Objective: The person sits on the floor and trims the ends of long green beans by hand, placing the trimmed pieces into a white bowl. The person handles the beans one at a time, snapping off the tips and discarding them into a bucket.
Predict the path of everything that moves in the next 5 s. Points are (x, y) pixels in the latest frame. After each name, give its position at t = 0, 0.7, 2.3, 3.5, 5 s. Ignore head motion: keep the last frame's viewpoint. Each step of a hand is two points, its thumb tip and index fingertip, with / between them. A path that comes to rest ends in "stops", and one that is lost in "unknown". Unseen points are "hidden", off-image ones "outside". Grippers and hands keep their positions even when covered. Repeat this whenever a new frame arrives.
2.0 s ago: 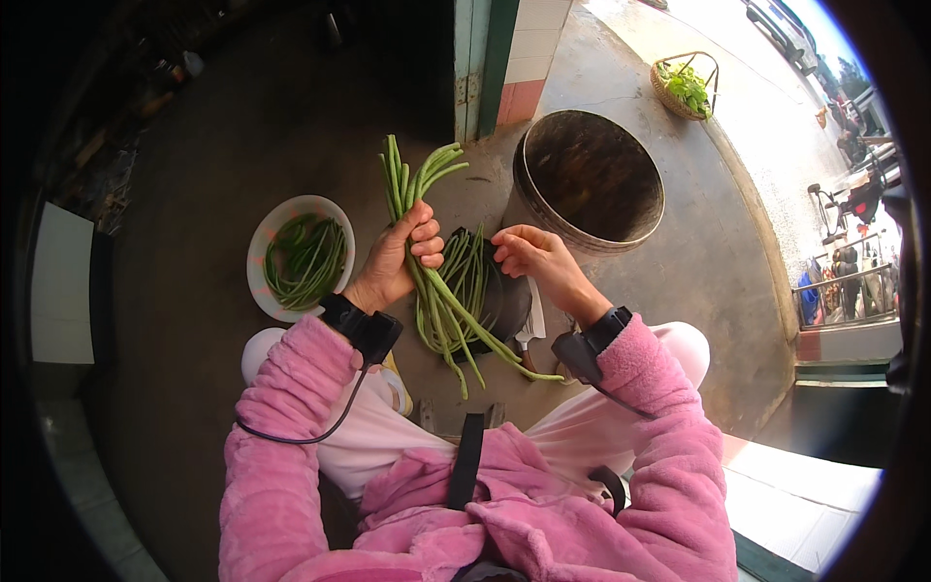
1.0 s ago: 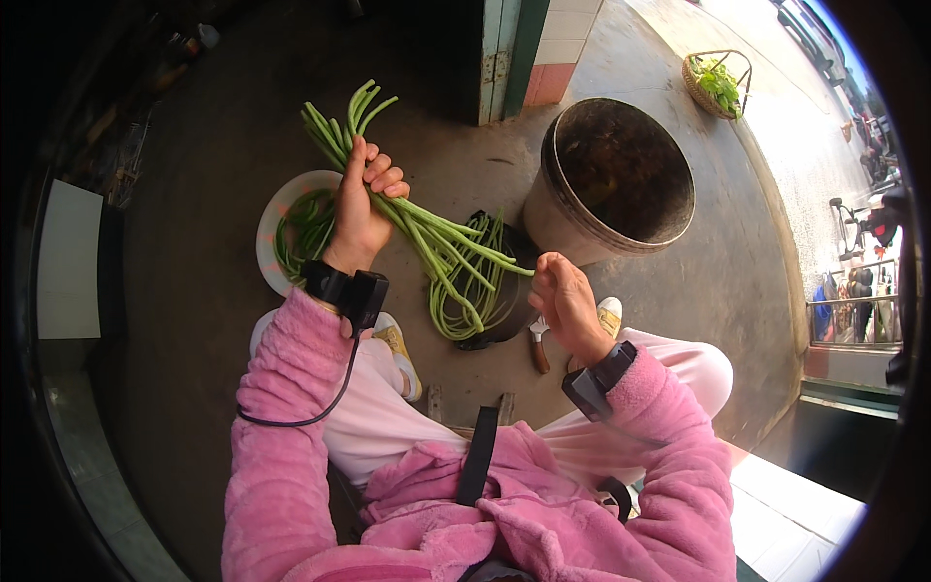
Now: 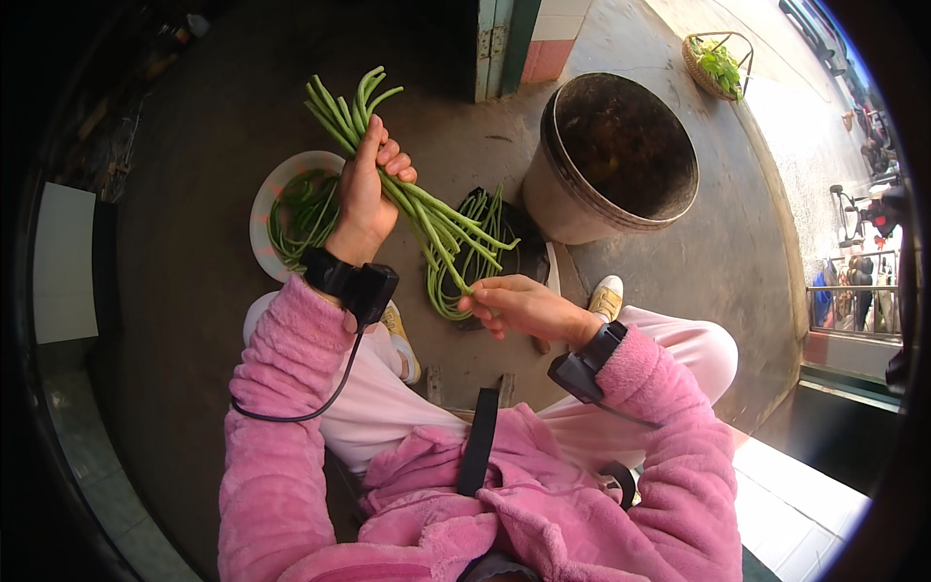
bunch of long green beans: (397, 188) (376, 187) hidden (322, 174) (297, 197)
left hand: (371, 115)/(379, 142) (332, 116)/(341, 136) unknown
right hand: (476, 289)/(462, 311) (539, 233)/(520, 239) (500, 294)/(494, 313) (527, 292)/(516, 289) (512, 235)/(508, 234)

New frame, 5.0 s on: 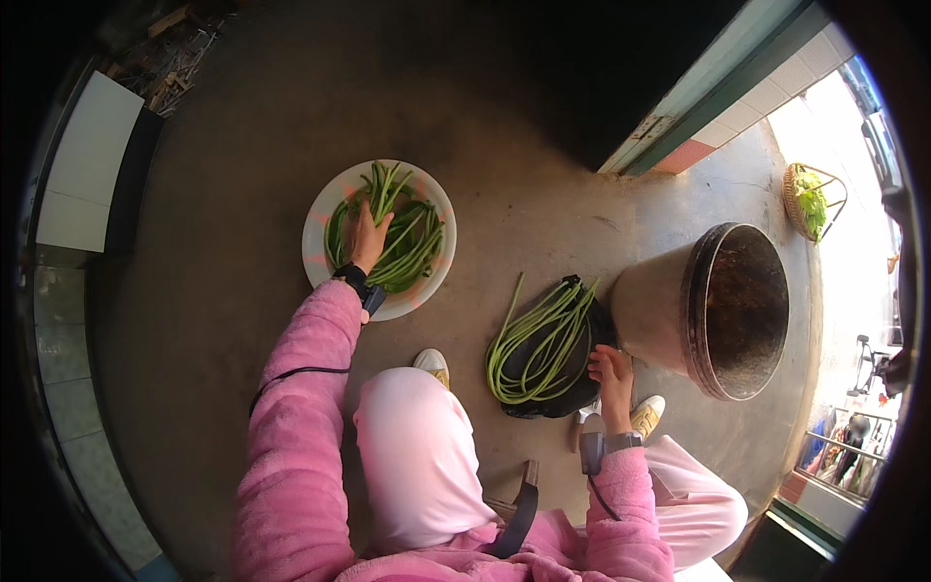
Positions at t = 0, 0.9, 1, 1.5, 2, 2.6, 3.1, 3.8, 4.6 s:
bunch of long green beans: (377, 215) (404, 260) (405, 263) (399, 269) (399, 269) (399, 269) (399, 269) hidden hidden
bunch of long green beans: (535, 332) (536, 334) (533, 334) (534, 336) (546, 344) (586, 359) (602, 393) (620, 397) (599, 402)
left hand: (389, 214)/(370, 199) (405, 280)/(400, 249) (408, 271)/(401, 248) (411, 228)/(415, 218) (481, 232)/(486, 226) (577, 361)/(570, 356) (635, 367)/(638, 373) (639, 439)/(628, 434) (609, 437)/(607, 421)
right hand: (603, 353)/(597, 347) (508, 366)/(521, 362) (488, 372)/(511, 363) (497, 377)/(512, 370) (515, 391)/(537, 376) (584, 384)/(578, 394) (590, 480)/(612, 465) (712, 436)/(721, 393) (712, 454)/(720, 441)

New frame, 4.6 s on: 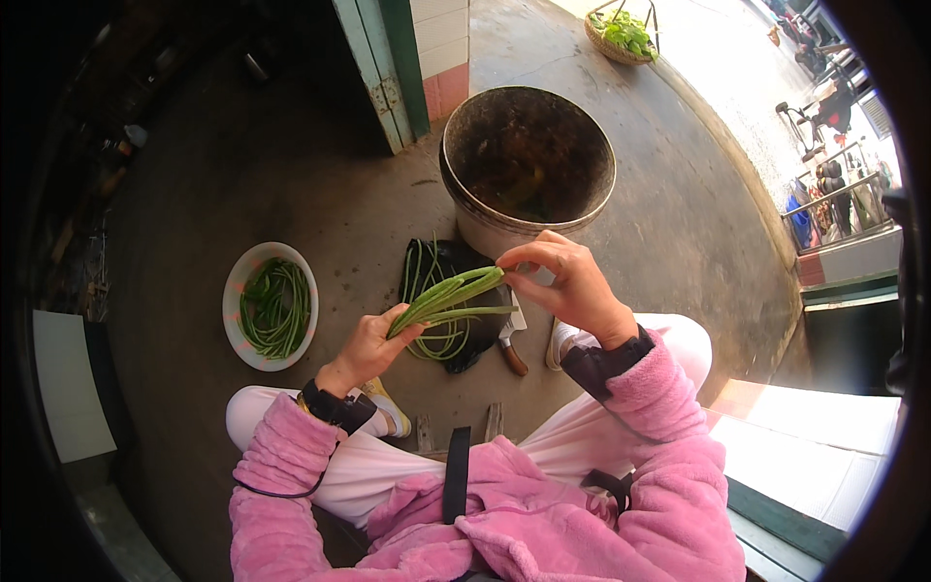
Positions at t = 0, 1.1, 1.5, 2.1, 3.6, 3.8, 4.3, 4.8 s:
bunch of long green beans: (417, 308) (407, 313) (407, 313) (406, 315) (426, 332) (407, 321) (393, 314) (377, 306)
left hand: (421, 327)/(423, 317) (414, 327)/(417, 323) (415, 326)/(421, 325) (414, 329)/(413, 319) (431, 343)/(428, 336) (417, 328)/(422, 332) unknown
right hand: (513, 278)/(508, 262) (515, 281)/(515, 276) (557, 220)/(550, 217) (502, 288)/(496, 284) (501, 256)/(494, 254) (530, 246)/(518, 242) (493, 290)/(486, 285) (549, 184)/(548, 168)

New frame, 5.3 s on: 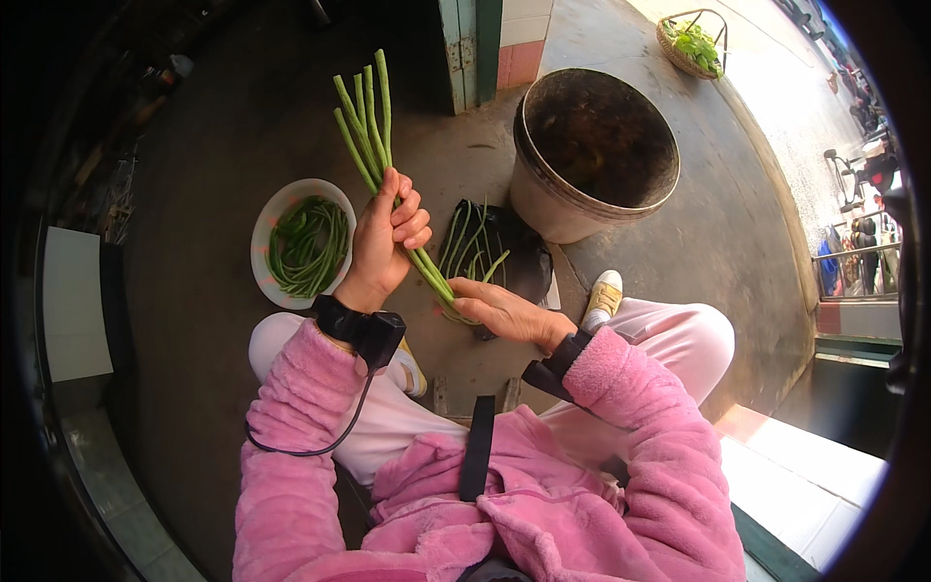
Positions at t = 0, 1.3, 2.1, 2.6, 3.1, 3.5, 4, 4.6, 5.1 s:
bunch of long green beans: (399, 218) (424, 240) (471, 249) (458, 253) (437, 248) (443, 252) (444, 245) (381, 235) (436, 242)
left hand: (386, 170)/(401, 194) (431, 214)/(442, 232) (491, 264)/(496, 256) (473, 250)/(487, 238) (449, 235)/(458, 223) (450, 231)/(461, 229) (454, 221)/(466, 220) (367, 186)/(384, 184) (452, 229)/(464, 231)
right hand: (458, 298)/(442, 285) (542, 195)/(530, 212) (583, 173)/(558, 171) (577, 172)/(559, 172) (561, 177)/(545, 176) (528, 197)/(509, 202) (495, 218)/(488, 213) (485, 282)/(483, 290) (541, 195)/(531, 202)

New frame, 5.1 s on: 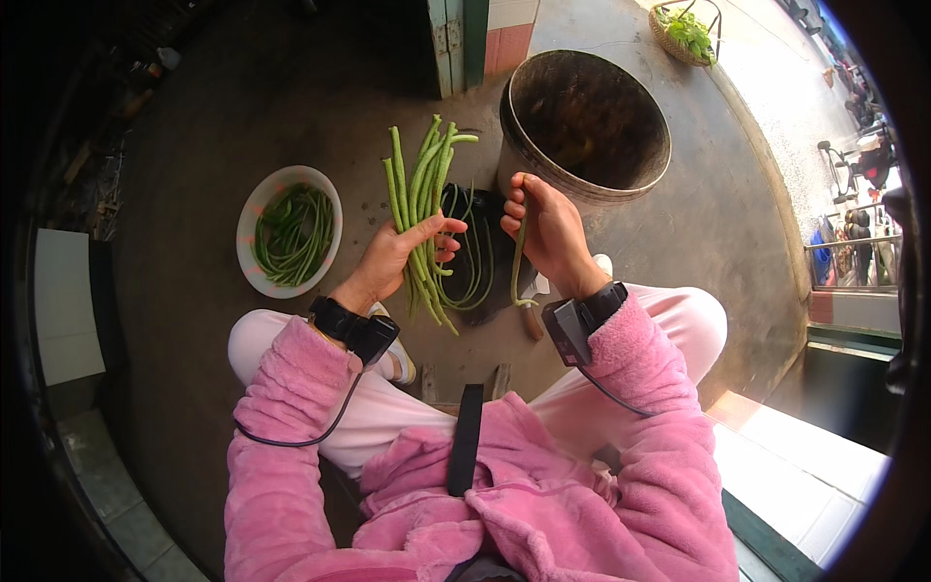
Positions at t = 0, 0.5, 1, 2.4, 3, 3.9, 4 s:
bunch of long green beans: (419, 226) (446, 253) (391, 230) (392, 227) (398, 227) (344, 210) (344, 209)
left hand: (435, 212)/(448, 215) (462, 235)/(473, 236) (374, 182)/(387, 186) (388, 196)/(385, 169) (391, 192)/(392, 176) (313, 175)/(315, 167) (312, 176)/(316, 165)
right hand: (528, 176)/(517, 183) (508, 153)/(494, 151) (461, 276)/(459, 269) (445, 256)/(447, 242) (441, 251)/(452, 244) (481, 283)/(467, 286) (478, 288)/(464, 290)

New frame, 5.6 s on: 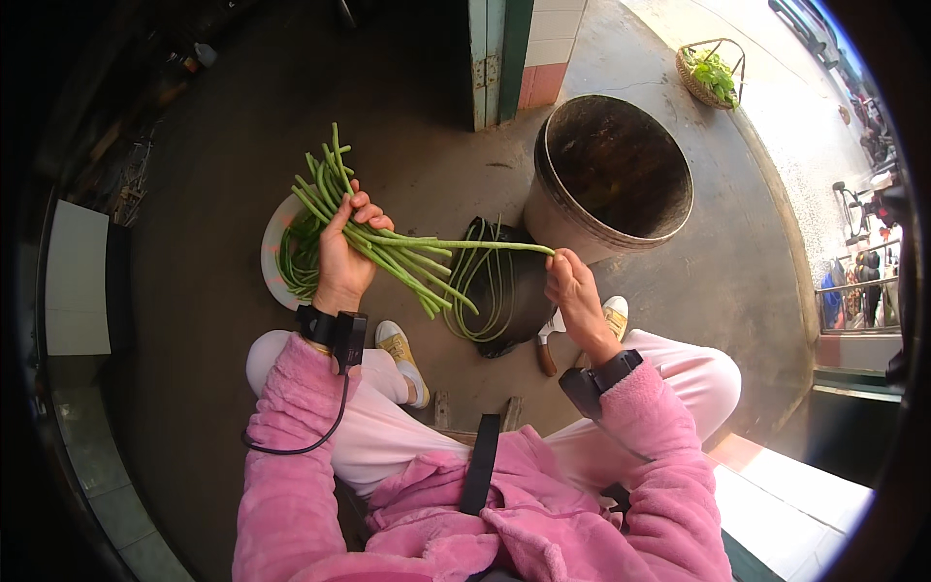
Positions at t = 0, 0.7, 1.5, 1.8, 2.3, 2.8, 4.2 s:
bunch of long green beans: (367, 239) (233, 160) (332, 276) (328, 280) (329, 284) (340, 282) (337, 218)
small bunch of long green beans: (479, 287) (479, 287) (486, 287) (487, 291) (484, 286) (484, 279) (455, 294)
left hand: (346, 194)/(355, 183) (250, 156)/(255, 146) (346, 292)/(336, 257) (332, 287)/(337, 257) (323, 293)/(327, 269) (310, 280)/(301, 269) (425, 178)/(447, 179)
right hand: (549, 261)/(547, 270) (550, 200)/(541, 196) (466, 339)/(473, 328) (465, 344)/(471, 338) (476, 333)/(478, 331) (481, 318)/(482, 323) (467, 337)/(468, 334)

